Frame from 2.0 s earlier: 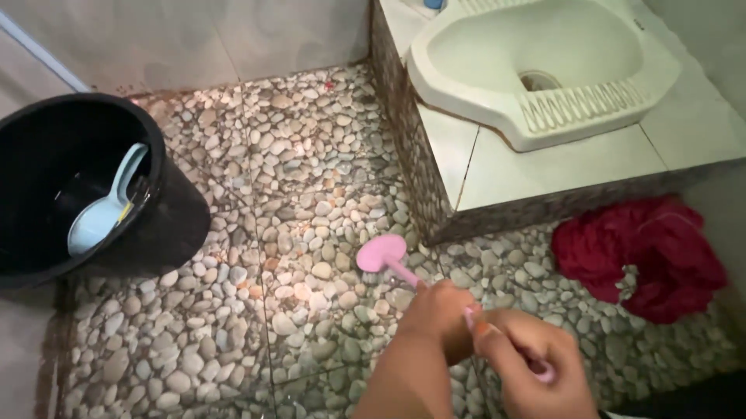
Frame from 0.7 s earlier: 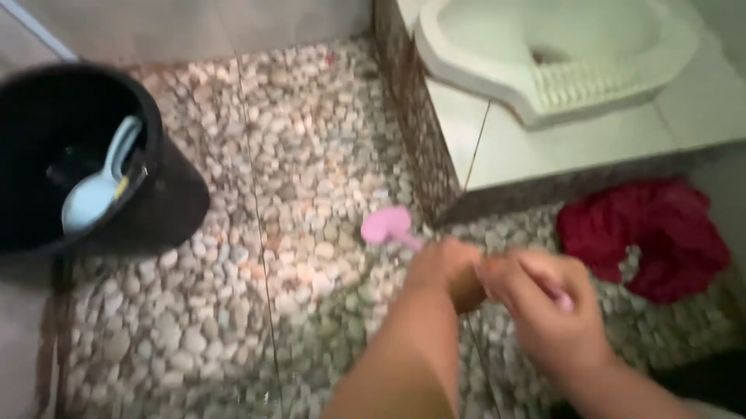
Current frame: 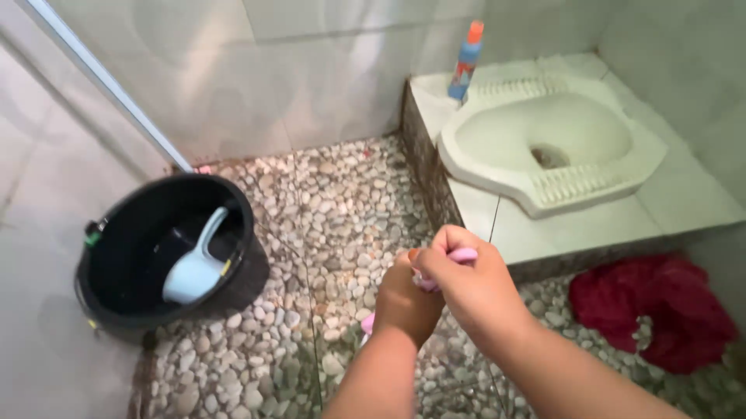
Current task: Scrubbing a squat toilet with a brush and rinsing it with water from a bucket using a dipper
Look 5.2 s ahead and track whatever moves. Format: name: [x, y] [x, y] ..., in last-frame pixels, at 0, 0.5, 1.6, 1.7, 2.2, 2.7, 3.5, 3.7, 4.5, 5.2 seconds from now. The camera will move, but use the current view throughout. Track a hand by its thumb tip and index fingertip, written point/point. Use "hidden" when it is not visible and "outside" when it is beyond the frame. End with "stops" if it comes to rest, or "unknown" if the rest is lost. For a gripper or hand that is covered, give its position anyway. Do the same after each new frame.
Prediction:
pink toilet brush: [417, 283] [417, 199] hidden hidden outside outside outside outside outside hidden
left hand: [467, 255]/[444, 285] [438, 150]/[359, 132] unknown
right hand: [416, 255]/[441, 273] [461, 121]/[468, 97] outside outside outside outside outside outside outside outside

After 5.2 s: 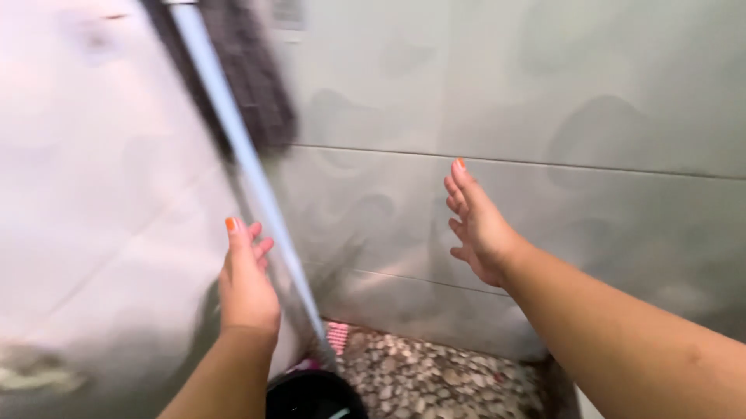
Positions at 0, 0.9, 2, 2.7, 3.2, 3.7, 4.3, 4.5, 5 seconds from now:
cream plastic tap lever: [35, 358] outside [4, 336] [4, 336] [4, 336] [4, 336] [4, 336] [36, 336] [53, 378]
left hand: [229, 221]/[257, 226] outside/[26, 414] outside/[56, 411] outside/[178, 416] [226, 401]/[250, 399] [207, 395]/[228, 399] [137, 391]/[144, 387] [131, 401]/[144, 392] [139, 410]/[150, 401]
right hand: [459, 153]/[451, 177] outside/[33, 349] outside/[123, 289] [223, 354]/[274, 348] [301, 354]/[320, 356] [236, 350]/[253, 336] [73, 318]/[119, 266] [19, 336]/[54, 279] [9, 400]/[33, 417]

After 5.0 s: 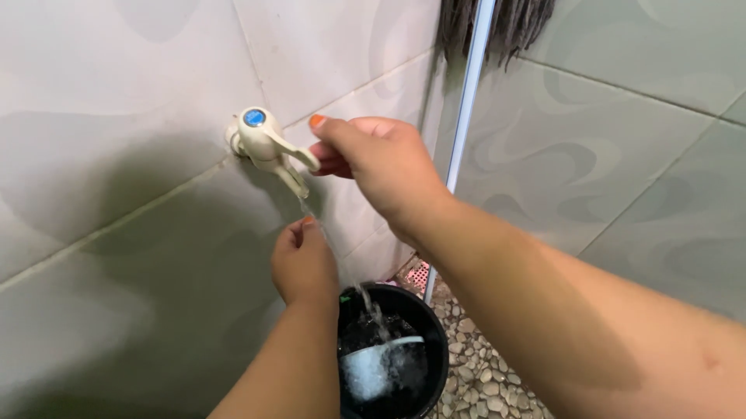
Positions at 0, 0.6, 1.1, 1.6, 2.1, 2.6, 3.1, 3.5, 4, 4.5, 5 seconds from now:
light blue water dipper: [373, 367] [373, 367] [373, 367] [373, 367] [373, 367] [387, 350] [382, 354] [383, 352] [423, 310] [533, 341] [643, 398]
cream plastic tap lever: [294, 149] [296, 127] hidden hidden hidden hidden hidden hidden hidden hidden hidden
left hand: [310, 224]/[315, 224] [358, 222]/[355, 232] [373, 268]/[370, 277] [371, 283]/[369, 291] [368, 295]/[367, 300] [359, 296]/[360, 297] [344, 289]/[346, 290] [346, 286]/[349, 289] [364, 281]/[364, 285] [451, 260]/[447, 266] [543, 255]/[531, 263]
right hand: [311, 125]/[312, 153] [445, 173]/[425, 204] [479, 249]/[453, 270] [454, 283]/[444, 300] [412, 344]/[428, 321] [408, 361]/[421, 324] [421, 356]/[425, 346] [404, 363]/[412, 356] [454, 357]/[456, 338] [581, 395]/[572, 378] [680, 399]/outside

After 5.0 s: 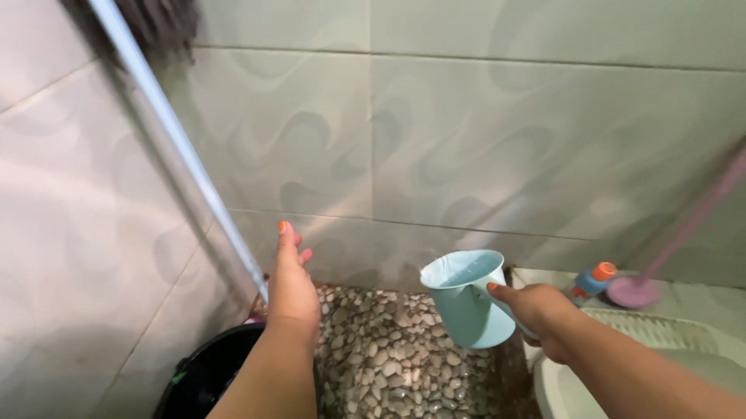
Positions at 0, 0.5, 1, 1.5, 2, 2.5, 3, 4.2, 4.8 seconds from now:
light blue water dipper: [472, 298] [546, 333] [589, 322] [561, 349] outside outside outside outside outside
left hand: [282, 228]/[303, 236] [345, 209]/[356, 220] [356, 207]/[368, 219] [341, 217]/[353, 231] [274, 286]/[303, 284] [249, 314]/[293, 300] [328, 303]/[356, 295] [608, 274]/[572, 278] [588, 283]/[569, 281]
right hand: [490, 283]/[510, 309] [544, 313]/[564, 320] [596, 309]/[608, 307] [535, 360]/[561, 356] outside outside outside outside outside

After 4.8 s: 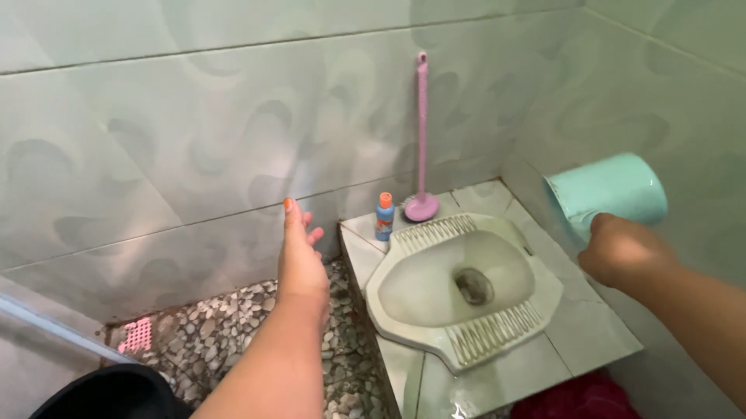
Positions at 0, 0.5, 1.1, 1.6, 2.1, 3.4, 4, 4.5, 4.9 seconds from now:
light blue water dipper: [604, 200] [313, 223] [41, 398] [97, 411] outside [333, 226] [564, 226] [588, 216] [587, 221]
left hand: [288, 208]/[311, 214] [39, 292]/[104, 292] outside outside outside [155, 216]/[200, 218] [365, 159]/[374, 173] [389, 158]/[392, 174] [397, 156]/[400, 172]
right hand: [600, 256]/[603, 258] [324, 248]/[347, 232] [73, 417]/[86, 391] outside/[138, 417] outside [397, 223]/[400, 227] [569, 209]/[560, 225] [626, 199]/[629, 194] [587, 228]/[602, 228]

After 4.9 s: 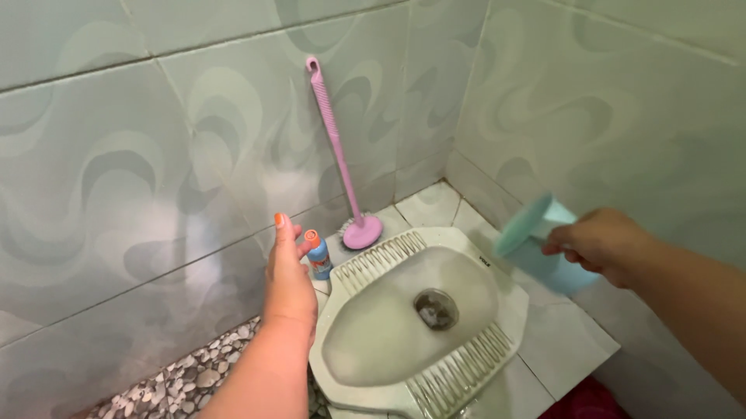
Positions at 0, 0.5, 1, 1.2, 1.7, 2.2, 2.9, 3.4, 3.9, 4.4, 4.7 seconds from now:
light blue water dipper: [545, 244] [604, 241] [705, 393] outside outside [572, 340] outside outside outside outside outside
left hand: [279, 221]/[302, 228] [273, 194]/[309, 200] [300, 278]/[333, 264] [301, 324]/[343, 295] outside/[277, 375] outside outside outside outside outside outside
right hand: [547, 252]/[565, 252] [653, 214]/[657, 219] [729, 385]/[716, 406] outside outside outside outside outside outside outside outside

